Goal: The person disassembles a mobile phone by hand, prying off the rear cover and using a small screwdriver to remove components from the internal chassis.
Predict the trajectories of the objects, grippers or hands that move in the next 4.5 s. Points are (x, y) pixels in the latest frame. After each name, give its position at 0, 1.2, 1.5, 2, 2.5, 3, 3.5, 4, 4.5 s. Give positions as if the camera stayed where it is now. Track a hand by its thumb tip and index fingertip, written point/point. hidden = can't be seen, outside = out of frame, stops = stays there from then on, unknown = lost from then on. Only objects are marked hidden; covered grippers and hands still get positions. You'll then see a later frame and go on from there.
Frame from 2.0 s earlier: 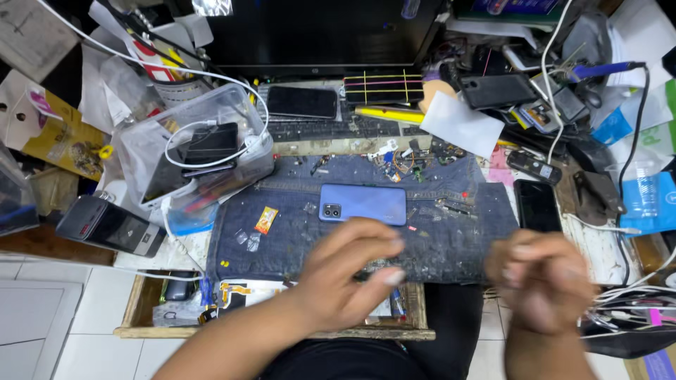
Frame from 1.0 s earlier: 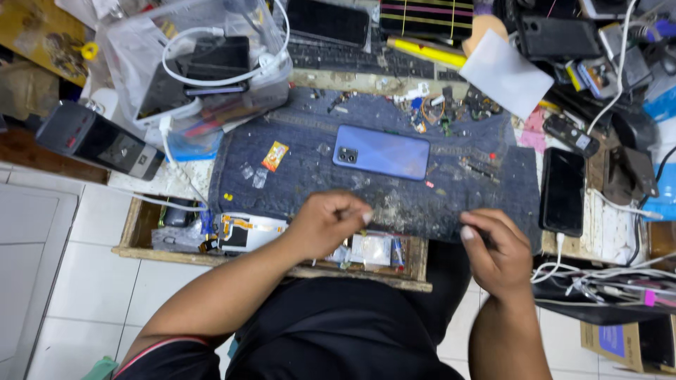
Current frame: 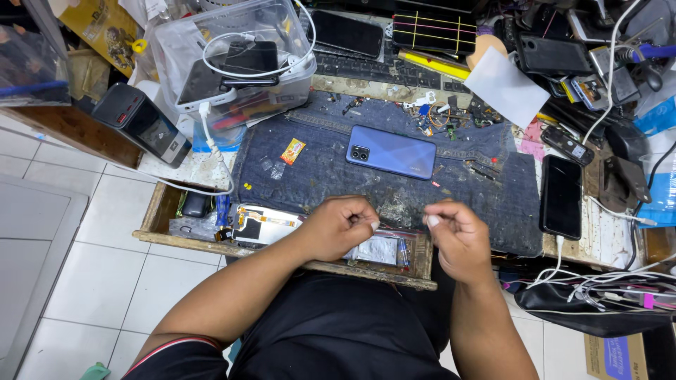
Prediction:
blue smartphone with cracked screen: (391, 153) (391, 153) (399, 130) (401, 144) (418, 141) (413, 130) (409, 102) (437, 90) (425, 74)
left hand: (374, 226)/(374, 225) (389, 182)/(387, 168) (368, 151)/(368, 97) (368, 132)/(374, 121) (384, 158)/(421, 119) (372, 138)/(411, 116) (400, 89)/(414, 23) (413, 78)/(416, 35) (424, 88)/(412, 30)
right hand: (429, 220)/(426, 211) (436, 204)/(434, 197) (477, 173)/(475, 163) (494, 119)/(505, 124) (458, 123)/(465, 124) (453, 123)/(450, 124) (440, 121)/(436, 119) (449, 104)/(445, 108) (443, 100)/(438, 103)

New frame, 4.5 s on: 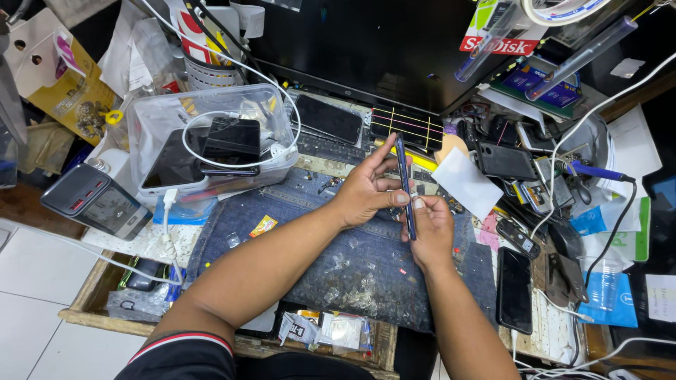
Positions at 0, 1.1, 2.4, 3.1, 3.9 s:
blue smartphone with cracked screen: (406, 186) (373, 174) (397, 172) (389, 178) (389, 180)
left hand: (404, 195)/(393, 139) (366, 146)/(387, 148) (385, 187)/(392, 168) (373, 183)/(384, 167) (374, 186)/(389, 171)
right hand: (419, 200)/(415, 201) (398, 197)/(399, 186) (413, 179)/(413, 175) (422, 186)/(428, 178) (426, 191)/(433, 191)

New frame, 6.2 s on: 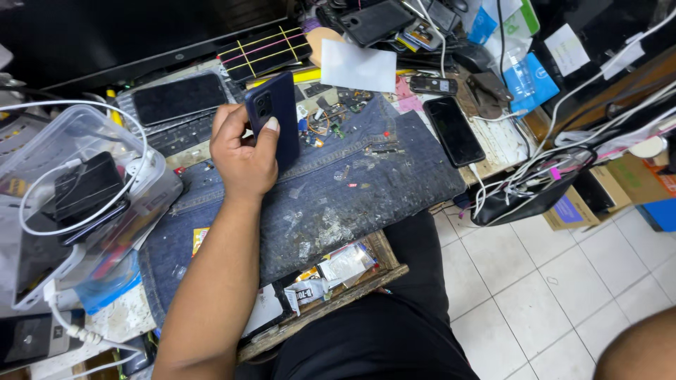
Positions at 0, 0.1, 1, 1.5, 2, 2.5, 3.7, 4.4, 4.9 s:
blue smartphone with cracked screen: (276, 123) (268, 126) (252, 111) (247, 111) (244, 111) (240, 110) (217, 104) (268, 107) (272, 117)
left hand: (271, 124)/(262, 110) (264, 124)/(257, 113) (248, 111)/(238, 103) (243, 108)/(235, 103) (241, 108)/(232, 101) (238, 109)/(229, 100) (215, 104)/(205, 95) (269, 130)/(256, 110) (248, 127)/(238, 104)
right hand: (641, 231)/(648, 227) (614, 206)/(621, 199) (395, 141)/(393, 138) (387, 153)/(384, 144) (364, 176)/(366, 169) (354, 175)/(357, 167) (304, 121)/(303, 115) (275, 144)/(276, 60) (293, 141)/(273, 76)

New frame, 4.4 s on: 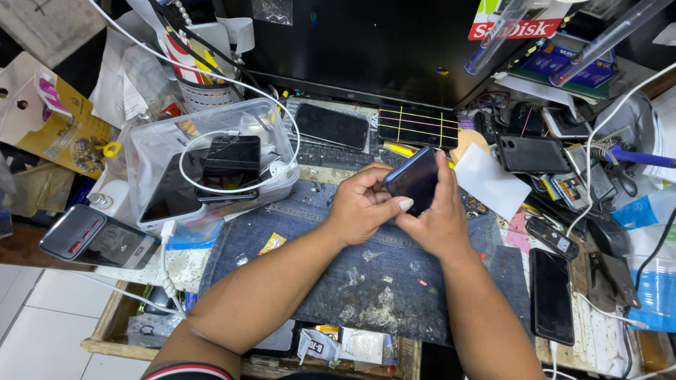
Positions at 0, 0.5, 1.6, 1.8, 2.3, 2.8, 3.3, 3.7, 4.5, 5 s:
blue smartphone with cracked screen: (413, 183) (412, 193) (397, 202) (398, 203) (398, 209) (397, 229) (417, 218) (443, 209) (419, 183) (420, 183)
left hand: (404, 202)/(404, 181) (390, 192)/(395, 170) (367, 191)/(376, 142) (367, 195)/(380, 147) (365, 204)/(380, 160) (319, 223)/(327, 189) (317, 259)/(316, 246) (335, 275)/(329, 264) (418, 189)/(412, 172) (401, 174)/(395, 164)
right hand: (395, 210)/(443, 152) (411, 217)/(434, 163) (412, 232)/(412, 174) (412, 234)/(411, 176) (417, 242)/(408, 182) (421, 261)/(401, 200) (435, 258)/(423, 191) (456, 248)/(432, 190) (416, 221)/(422, 164) (432, 206)/(410, 175)

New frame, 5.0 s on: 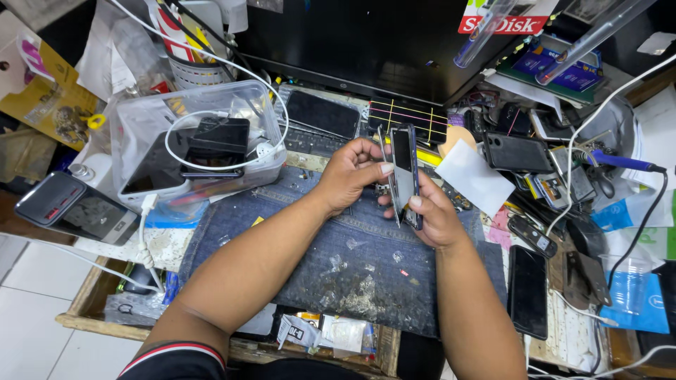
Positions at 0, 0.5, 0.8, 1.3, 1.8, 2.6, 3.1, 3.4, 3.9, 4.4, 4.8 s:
blue smartphone with cracked screen: (404, 176) (397, 180) (394, 180) (405, 189) (405, 167) (373, 151) (377, 164) (373, 162) (372, 168) (375, 173) (374, 173)
left hand: (386, 167)/(380, 156) (391, 177)/(383, 162) (393, 191)/(386, 167) (396, 207)/(394, 186) (394, 196)/(403, 179) (383, 163)/(379, 148) (384, 164)/(385, 161) (389, 165)/(376, 156) (388, 170)/(377, 165) (391, 174)/(392, 177) (391, 176)/(395, 183)
right hand: (414, 199)/(395, 168) (402, 204)/(390, 167) (391, 219)/(397, 160) (406, 223)/(414, 167) (418, 191)/(421, 175) (391, 210)/(399, 181) (398, 206)/(409, 193) (397, 206)/(413, 199) (393, 209)/(411, 206) (394, 209)/(414, 216) (397, 212)/(413, 219)

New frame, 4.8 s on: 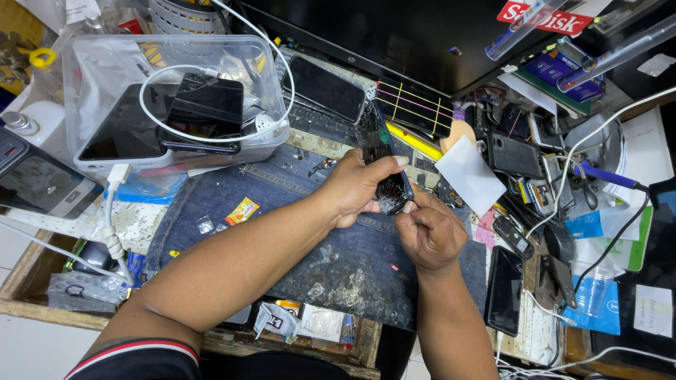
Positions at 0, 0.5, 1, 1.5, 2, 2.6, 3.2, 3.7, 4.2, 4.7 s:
left hand: (401, 161)/(403, 168) (400, 158)/(398, 159) (400, 164)/(378, 145) (399, 165)/(394, 172) (402, 165)/(401, 176) (400, 162)/(403, 174) (398, 158)/(394, 162) (394, 154)/(400, 161) (399, 160)/(397, 165) (403, 172)/(378, 122)
right hand: (402, 201)/(420, 211) (401, 203)/(421, 206) (398, 207)/(419, 198) (401, 205)/(413, 207) (400, 205)/(410, 197) (401, 204)/(412, 191) (394, 210)/(407, 177) (393, 205)/(408, 177) (403, 201)/(413, 193) (404, 209)/(412, 201)

